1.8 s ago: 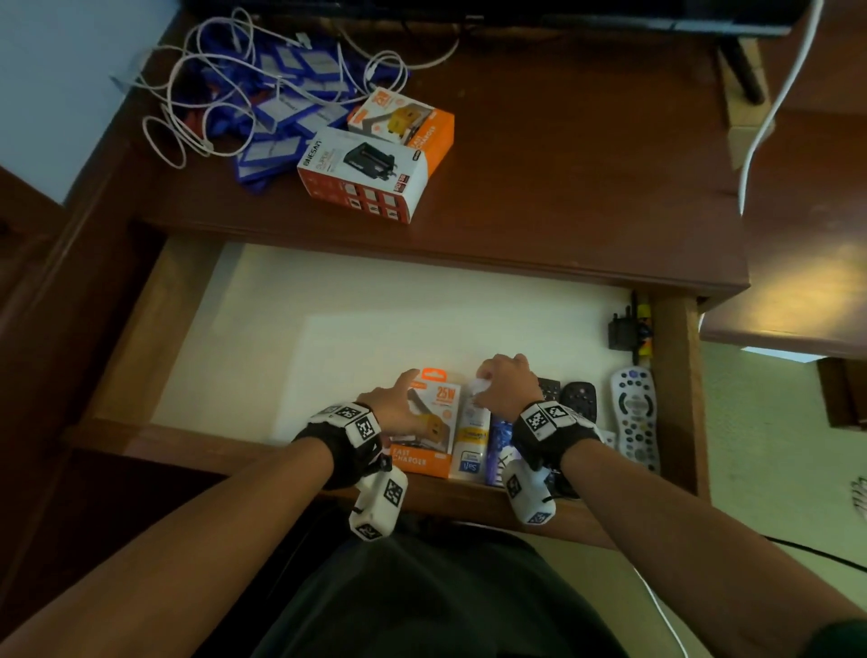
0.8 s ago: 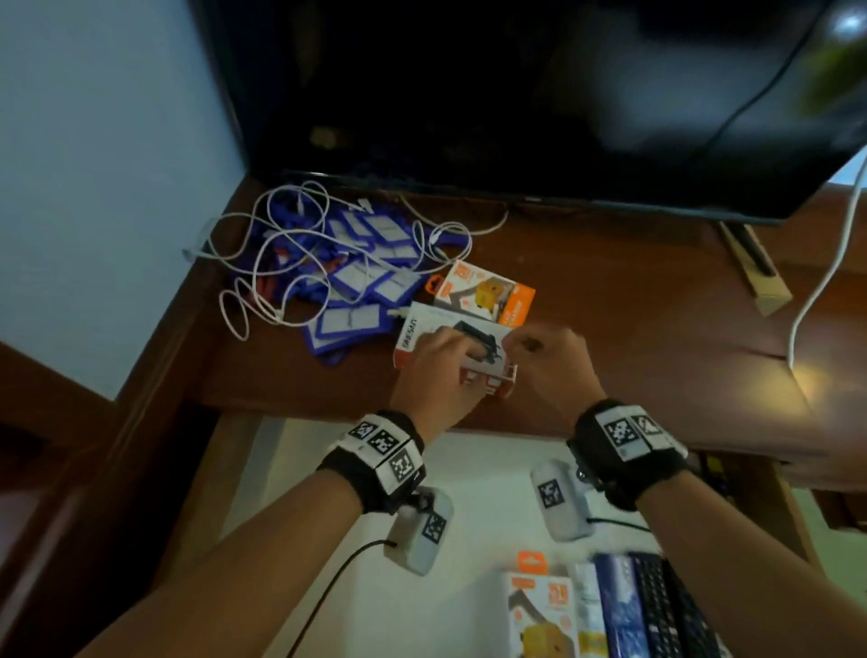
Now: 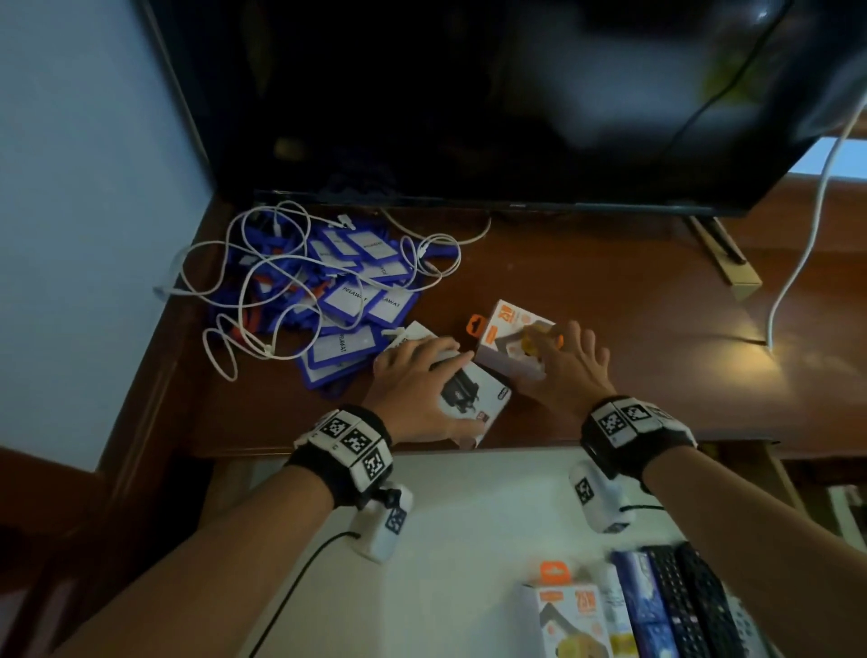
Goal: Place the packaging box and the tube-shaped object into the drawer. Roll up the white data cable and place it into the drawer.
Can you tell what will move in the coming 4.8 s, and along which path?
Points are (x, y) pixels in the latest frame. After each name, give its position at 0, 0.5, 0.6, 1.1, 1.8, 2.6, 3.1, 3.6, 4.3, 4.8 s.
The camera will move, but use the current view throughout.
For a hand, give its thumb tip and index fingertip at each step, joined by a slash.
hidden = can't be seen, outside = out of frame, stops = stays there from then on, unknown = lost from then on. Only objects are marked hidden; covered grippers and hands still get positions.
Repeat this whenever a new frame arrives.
white charger box with black adapter picture: (454, 387) (447, 391) (449, 399) (454, 504) (411, 620) (420, 631) (414, 631) (433, 643) (431, 643) (437, 632)
orange and white charger box: (518, 341) (528, 377) (534, 404) (564, 525) (483, 593) (489, 628) (507, 655) (506, 655) (504, 634) (504, 634)
left hand: (481, 425)/(470, 351) (487, 439)/(465, 371) (489, 452)/(468, 381) (508, 598)/(487, 499) outside/(424, 596) outside/(444, 593) outside/(391, 552) outside/(428, 560) outside/(395, 587) (366, 490)/(364, 476)
right hand: (511, 378)/(526, 328) (526, 412)/(560, 369) (534, 448)/(568, 382) (555, 568)/(588, 474) (466, 617)/(503, 529) (474, 621)/(469, 552) (532, 598)/(533, 563) (527, 622)/(524, 581) (526, 621)/(525, 592) (485, 431)/(493, 398)

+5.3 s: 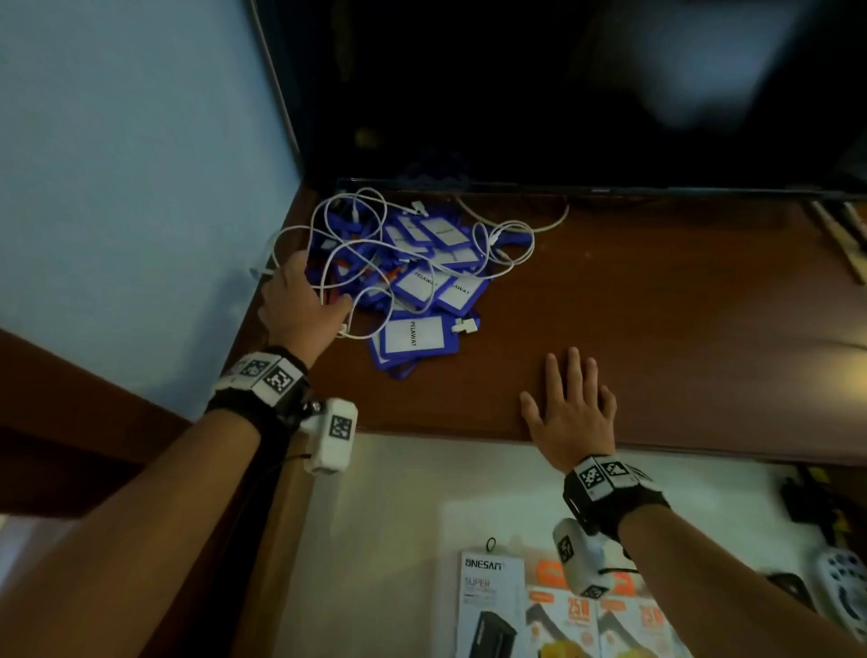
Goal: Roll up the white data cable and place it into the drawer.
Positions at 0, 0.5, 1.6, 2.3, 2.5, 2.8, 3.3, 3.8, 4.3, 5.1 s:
white data cable: (345, 265) (354, 208) (404, 170) (509, 188) (517, 107) outside outside hidden hidden hidden
left hand: (346, 297)/(304, 256) (321, 190)/(331, 196) (332, 152)/(370, 143) (322, 191)/(322, 218) (417, 70)/(425, 112) outside outside unknown
right hand: (526, 391)/(551, 356) (521, 396)/(549, 354) (546, 321)/(542, 340) (811, 233)/(779, 245) (792, 250)/(789, 237) outside outside unknown

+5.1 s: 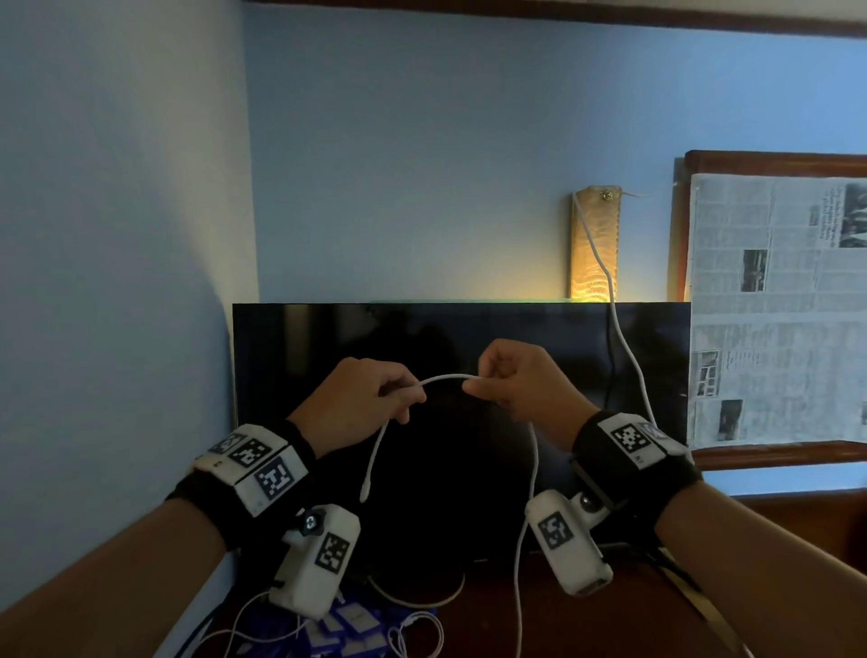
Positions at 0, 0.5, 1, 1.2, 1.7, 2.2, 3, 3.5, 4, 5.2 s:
white data cable: (447, 377) (455, 363) (428, 410) (445, 394) (441, 407) (425, 416) (420, 401) (392, 371) (364, 347) (409, 430)
left hand: (422, 389)/(424, 401) (378, 355)/(383, 380) (442, 346)/(434, 361) (449, 352)/(443, 369) (442, 361)/(443, 394) (422, 367)/(424, 401) (408, 367)/(404, 400) (356, 346)/(366, 372) (314, 317)/(327, 345) (394, 386)/(409, 430)
right hand: (466, 385)/(483, 379) (496, 393)/(516, 397) (428, 412)/(432, 422) (438, 387)/(438, 403) (439, 373)/(467, 375) (429, 389)/(431, 413) (449, 406)/(464, 410) (442, 436)/(458, 442) (427, 427)/(443, 432) (430, 403)/(432, 421)

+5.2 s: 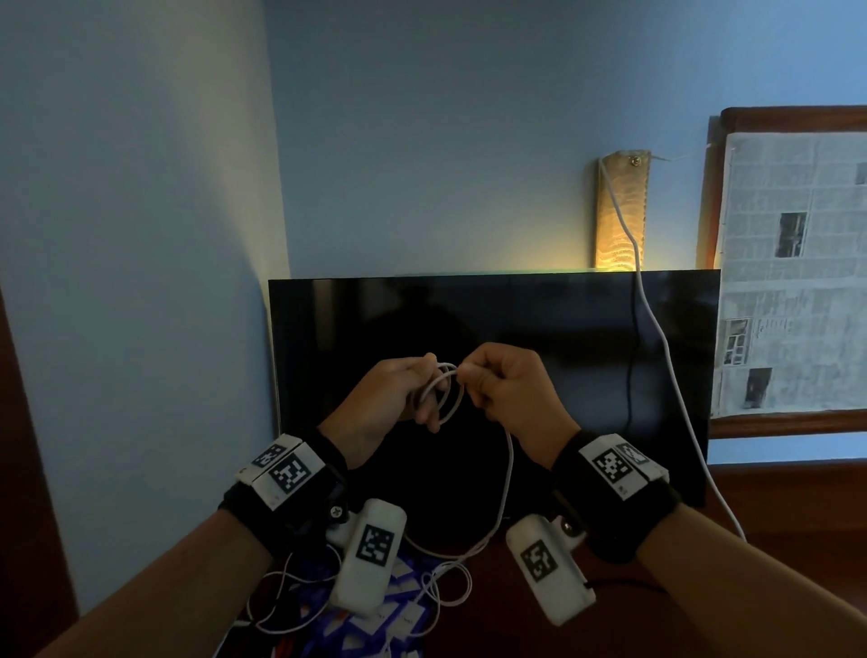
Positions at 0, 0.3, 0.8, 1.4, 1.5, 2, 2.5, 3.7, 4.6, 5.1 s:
white data cable: (443, 391) (441, 393) (443, 407) (440, 410) (436, 401) (405, 363) (430, 390) (440, 425) (437, 417) (449, 452)
left hand: (429, 351)/(444, 391) (432, 348)/(440, 386) (437, 360)/(430, 407) (436, 365)/(431, 402) (424, 357)/(417, 391) (381, 335)/(394, 356) (418, 354)/(432, 395) (432, 377)/(420, 418) (437, 377)/(448, 411) (459, 412)/(454, 466)
right hand: (461, 367)/(464, 383) (458, 364)/(458, 374) (462, 385)/(461, 416) (461, 379)/(458, 412) (462, 384)/(465, 411) (487, 418)/(502, 433) (440, 446)/(442, 458) (477, 423)/(497, 434) (437, 465)/(452, 472) (458, 436)/(476, 432)

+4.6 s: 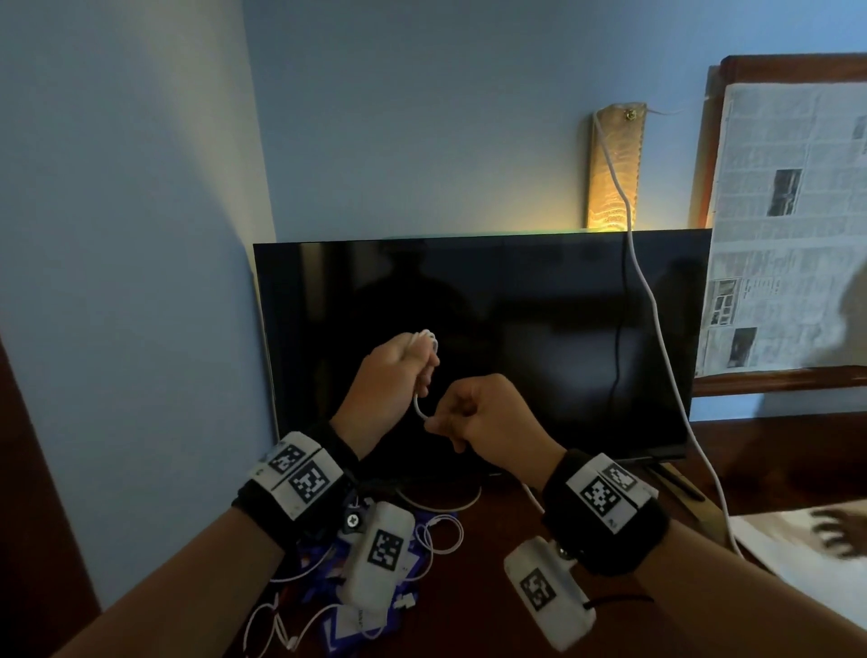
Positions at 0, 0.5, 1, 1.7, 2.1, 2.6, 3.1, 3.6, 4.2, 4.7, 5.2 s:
white data cable: (424, 373) (437, 407) (441, 411) (456, 418) (439, 434) (456, 437) (452, 411) (448, 405) (442, 396) (430, 390) (448, 403)
left hand: (424, 335)/(435, 367) (446, 368)/(441, 420) (451, 355)/(436, 397) (449, 396)/(456, 370) (434, 421)/(445, 410) (448, 417)/(462, 411) (447, 389)/(459, 380) (445, 387)/(455, 374) (437, 382)/(437, 370) (422, 374)/(426, 363) (436, 393)/(445, 411)
right hand: (425, 419)/(439, 426) (445, 392)/(463, 388) (440, 374)/(442, 399) (456, 381)/(460, 412) (463, 408)/(470, 409) (476, 412)/(472, 420) (460, 409)/(454, 407) (462, 395)/(452, 399) (472, 416)/(474, 424) (475, 419)/(480, 428) (462, 404)/(466, 417)

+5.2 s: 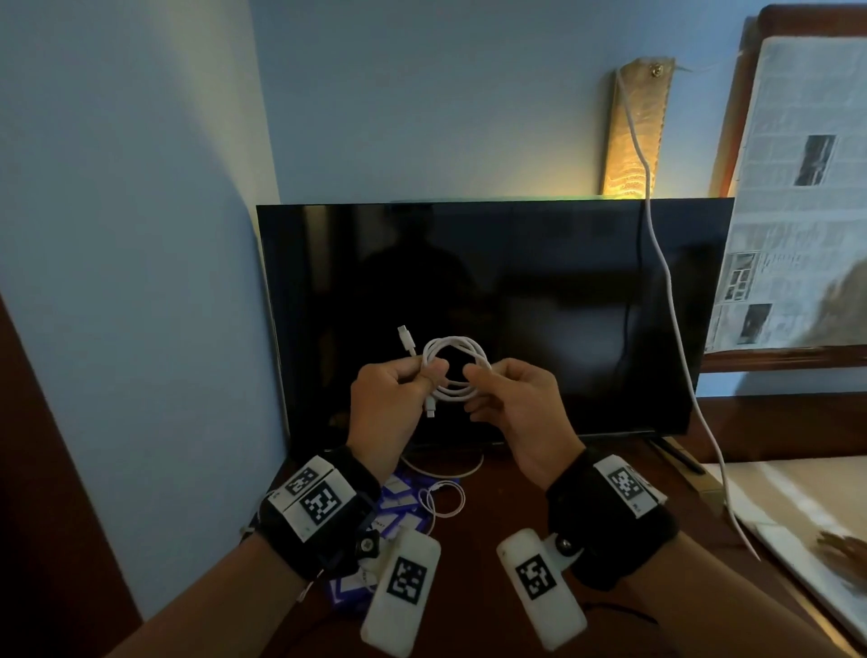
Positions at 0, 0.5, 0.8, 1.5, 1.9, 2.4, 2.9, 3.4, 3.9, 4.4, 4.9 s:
white data cable: (455, 368) (456, 372) (462, 380) (463, 430) (391, 574) outside outside outside outside outside outside
white data cable with curled end: (443, 499) (443, 499) (443, 499) (443, 499) (443, 499) (443, 499) (416, 545) (431, 576) (459, 611) (521, 632) (541, 615)
left hand: (444, 358)/(452, 376) (441, 353)/(455, 363) (447, 356)/(464, 382) (434, 420)/(458, 417) (390, 548)/(395, 547) outside outside outside outside outside (381, 622)/(387, 629)
right hand: (469, 369)/(474, 383) (466, 384)/(477, 389) (471, 386)/(469, 387) (477, 422)/(478, 428) (417, 550)/(425, 567) (370, 603)/(378, 607) (357, 576)/(358, 578) (388, 571)/(378, 594) (448, 597)/(440, 631) (545, 608)/(540, 638) (655, 603)/(649, 606)

